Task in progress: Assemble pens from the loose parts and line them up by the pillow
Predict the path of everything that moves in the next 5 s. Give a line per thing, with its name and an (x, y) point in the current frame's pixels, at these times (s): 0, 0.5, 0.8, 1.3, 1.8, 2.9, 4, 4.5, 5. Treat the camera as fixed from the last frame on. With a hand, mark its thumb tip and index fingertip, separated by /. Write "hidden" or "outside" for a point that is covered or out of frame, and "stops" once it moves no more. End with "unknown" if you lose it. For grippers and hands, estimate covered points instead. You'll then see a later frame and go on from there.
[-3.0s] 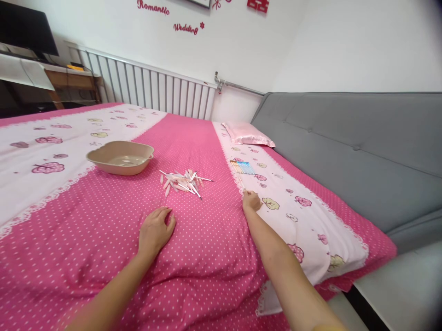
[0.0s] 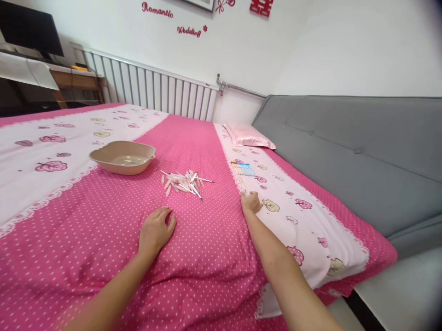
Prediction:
left hand: (173, 216)/(172, 210) (173, 216)/(171, 210) (173, 216)/(171, 210) (173, 216)/(172, 210) (172, 224)/(171, 213) (174, 228)/(173, 214) (173, 224)/(172, 214) (184, 174)/(186, 174) (181, 182)/(183, 184)
right hand: (246, 192)/(251, 192) (245, 193)/(251, 193) (242, 193)/(253, 193) (254, 209)/(268, 203) (290, 236)/(302, 232) (284, 246)/(304, 245) (279, 228)/(293, 223) (217, 183)/(217, 179) (206, 183)/(203, 184)

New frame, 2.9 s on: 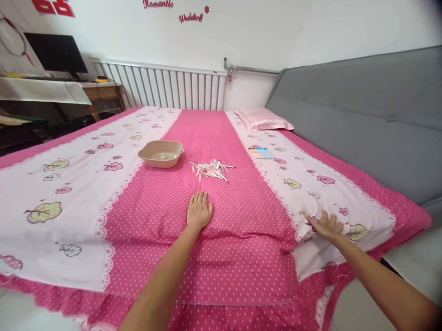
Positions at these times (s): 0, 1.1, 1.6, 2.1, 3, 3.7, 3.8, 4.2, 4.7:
white pen refill: (229, 166) (229, 166) (229, 166) (224, 167) (230, 151) (222, 157) (224, 154) (232, 143) (231, 142)
translucent pink pen front barrel: hidden hidden hidden hidden (215, 162) (217, 157) (218, 158) (222, 162) (224, 163)
left hand: (211, 203)/(207, 193) (209, 199)/(206, 192) (211, 161)/(211, 161) (208, 168)/(210, 169) (217, 163)/(215, 162) (222, 158)/(219, 160) (222, 159)/(219, 160) (225, 163)/(224, 164) (227, 165)/(226, 166)
right hand: (305, 214)/(324, 213) (300, 198)/(313, 194) (239, 165)/(238, 162) (228, 167)/(226, 169) (229, 151)/(229, 150) (220, 154)/(220, 156) (222, 151)/(222, 153) (233, 143)/(237, 133) (231, 144)/(237, 131)

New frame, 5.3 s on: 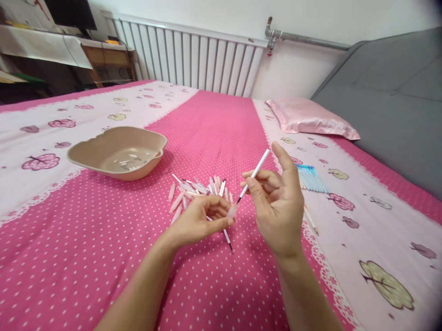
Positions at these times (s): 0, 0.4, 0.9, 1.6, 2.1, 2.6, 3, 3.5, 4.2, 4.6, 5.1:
white pen refill: (253, 176) (247, 180) (244, 182) (231, 187) (227, 187) (196, 170) (192, 169) (191, 169) (192, 169) (193, 169) (219, 181)
translucent pink pen front barrel: (231, 212) (231, 212) (231, 210) (227, 205) (225, 200) (198, 181) (195, 180) (194, 180) (195, 180) (196, 180) (218, 193)
pink pen rear barrel with clicker: hidden hidden hidden hidden hidden hidden hidden hidden (236, 198) (234, 196) (249, 178)
left hand: (238, 223)/(234, 218) (238, 223)/(233, 218) (239, 221)/(234, 218) (235, 213)/(232, 207) (232, 208)/(231, 199) (208, 182)/(202, 179) (203, 180)/(199, 178) (203, 180)/(199, 178) (202, 181)/(199, 179) (203, 182)/(200, 179) (225, 197)/(223, 193)
right hand: (256, 181)/(276, 143) (248, 182)/(262, 147) (245, 185)/(257, 151) (236, 188)/(234, 164) (238, 188)/(228, 167) (239, 196)/(231, 183) (227, 205)/(217, 192) (232, 204)/(223, 195) (236, 204)/(236, 188) (236, 203)/(233, 186) (249, 175)/(252, 173)

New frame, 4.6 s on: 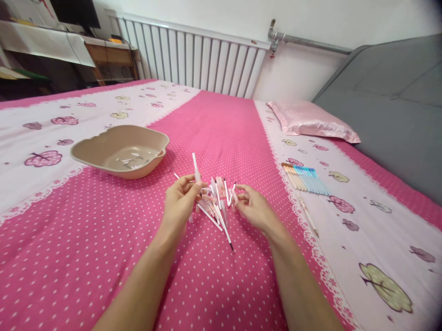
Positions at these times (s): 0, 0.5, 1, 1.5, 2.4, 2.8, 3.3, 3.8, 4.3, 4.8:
white pen refill: (196, 168) (221, 181) (241, 203) (242, 200) hidden hidden hidden hidden hidden hidden
translucent pink pen front barrel: (198, 179) (220, 193) (235, 214) (235, 213) (232, 210) (231, 209) (231, 208) stops
pink pen rear barrel with clicker: (235, 197) (251, 178) (265, 173) (258, 172) (245, 178) (243, 178) (242, 178) (239, 173) stops
left hand: (206, 181)/(203, 179) (228, 197)/(225, 193) (241, 222)/(243, 221) (240, 221)/(242, 221) (240, 216)/(240, 214) (237, 216)/(239, 214) (237, 216)/(239, 214) (236, 209)/(239, 208) (236, 211)/(237, 209) (235, 210)/(241, 210)
right hand: (237, 203)/(234, 186) (251, 176)/(254, 174) (267, 170)/(269, 165) (260, 173)/(261, 163) (247, 177)/(248, 166) (244, 177)/(245, 166) (243, 179)/(244, 167) (233, 186)/(233, 175) (232, 188)/(231, 180) (233, 189)/(228, 180)

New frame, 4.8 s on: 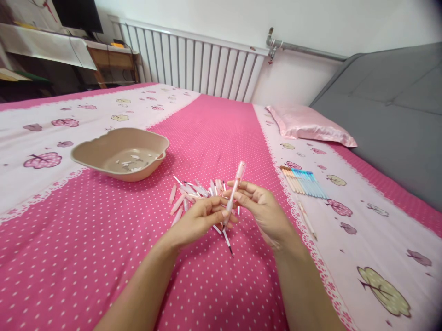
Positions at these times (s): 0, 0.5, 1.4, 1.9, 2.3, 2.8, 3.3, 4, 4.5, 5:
right hand: (233, 192)/(227, 183) (231, 192)/(227, 184) (229, 197)/(234, 188) (232, 190)/(232, 188) (232, 194)/(231, 186) (231, 198)/(236, 187) (228, 199)/(234, 188) (234, 192)/(235, 179) (232, 194)/(235, 181) (236, 189)/(231, 179)

